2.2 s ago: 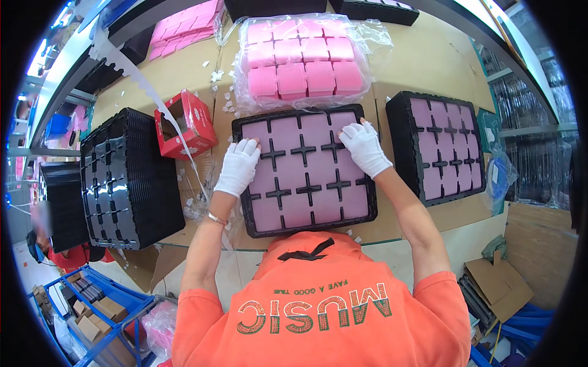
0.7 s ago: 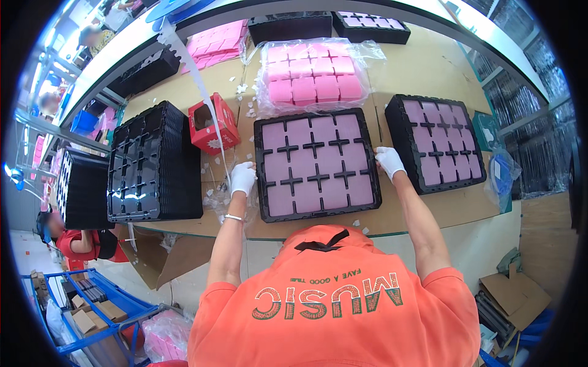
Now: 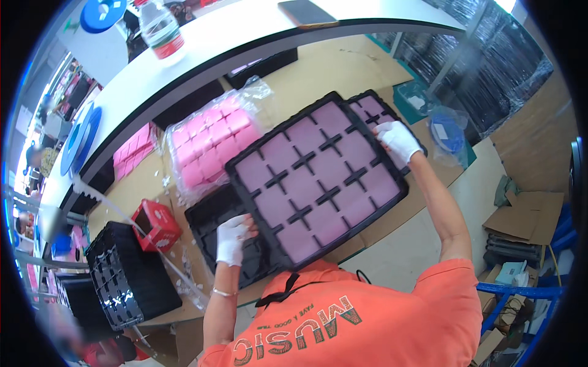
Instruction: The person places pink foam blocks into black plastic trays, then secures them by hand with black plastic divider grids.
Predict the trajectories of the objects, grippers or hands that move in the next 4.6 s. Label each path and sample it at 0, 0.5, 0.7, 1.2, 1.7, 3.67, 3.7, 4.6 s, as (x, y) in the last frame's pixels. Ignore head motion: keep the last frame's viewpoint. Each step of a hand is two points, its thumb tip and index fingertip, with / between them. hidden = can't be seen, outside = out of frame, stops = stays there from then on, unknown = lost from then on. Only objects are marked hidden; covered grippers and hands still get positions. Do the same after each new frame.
black tray filled with pink foam: (317, 179) (367, 150) (364, 148) (358, 145) stops
long white strip of adhesive tabs: (142, 234) (142, 234) (142, 234) (142, 234) (146, 217) (141, 236) (141, 235) (131, 236)
small white adhesive tab: hidden hidden hidden hidden hidden (218, 210) (218, 210) (196, 223)
left hand: (249, 219)/(249, 215) (321, 169)/(321, 166) (320, 170)/(319, 167) (287, 186)/(279, 177) (147, 218)/(148, 212) (134, 229)/(143, 223) (135, 230)/(144, 224) (129, 239)/(138, 235)
right hand: (378, 135)/(372, 135) (406, 117)/(407, 121) (404, 115)/(405, 120) (407, 114)/(403, 107) (279, 141)/(273, 134) (216, 214)/(220, 206) (216, 212)/(219, 204) (129, 222)/(133, 223)

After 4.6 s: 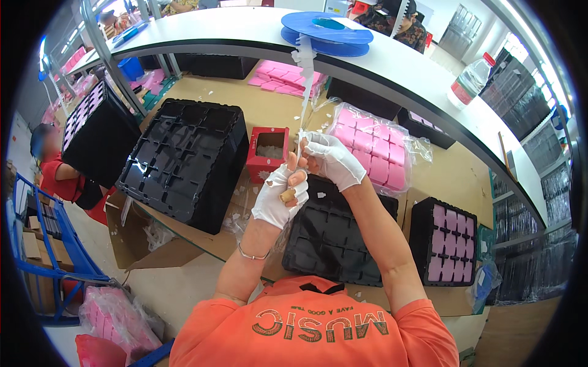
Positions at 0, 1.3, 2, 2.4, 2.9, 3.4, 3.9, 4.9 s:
long white strip of adhesive tabs: (299, 156) (283, 166) (296, 153) (295, 151) (284, 151) (284, 163) (298, 157) (300, 142)
small white adhesive tab: (302, 136) (380, 209) hidden hidden (383, 211) stops
small white adhesive tab: hidden hidden (305, 133) (306, 138) (320, 226) (306, 252) stops
left hand: (284, 154)/(303, 163) (290, 146)/(293, 156) (287, 148)/(295, 160) (285, 144)/(290, 158) (282, 142)/(286, 145) (292, 140)/(295, 145) (298, 145)/(306, 155) (295, 145)/(305, 153)
right hand: (304, 143)/(302, 147) (384, 208)/(393, 204) (305, 139)/(302, 141) (307, 137)/(305, 139) (322, 224)/(325, 228) (310, 245)/(319, 242) (316, 120)/(303, 117) (299, 122)/(287, 114)

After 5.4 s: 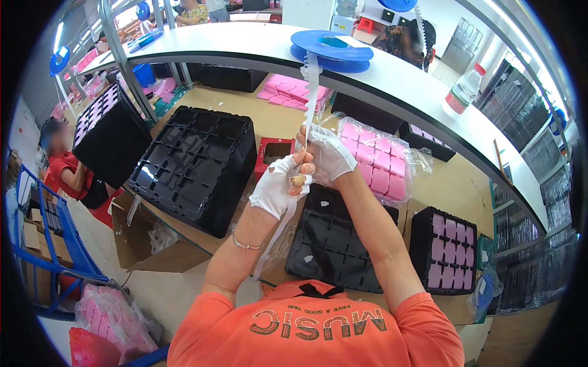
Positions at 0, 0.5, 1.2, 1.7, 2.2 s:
long white strip of adhesive tabs: (304, 151) (292, 169) (273, 168) (284, 192) (284, 192)
small white adhesive tab: (306, 128) (343, 164) (372, 277) stops
left hand: (298, 150)/(307, 158) (296, 160)/(300, 166) (284, 158)/(285, 155) (286, 263)/(289, 257) (294, 270)/(297, 262)
right hand: (311, 128)/(306, 131) (343, 167)/(339, 171) (375, 278)/(379, 275) (375, 291)/(374, 276) (374, 292)/(369, 276)

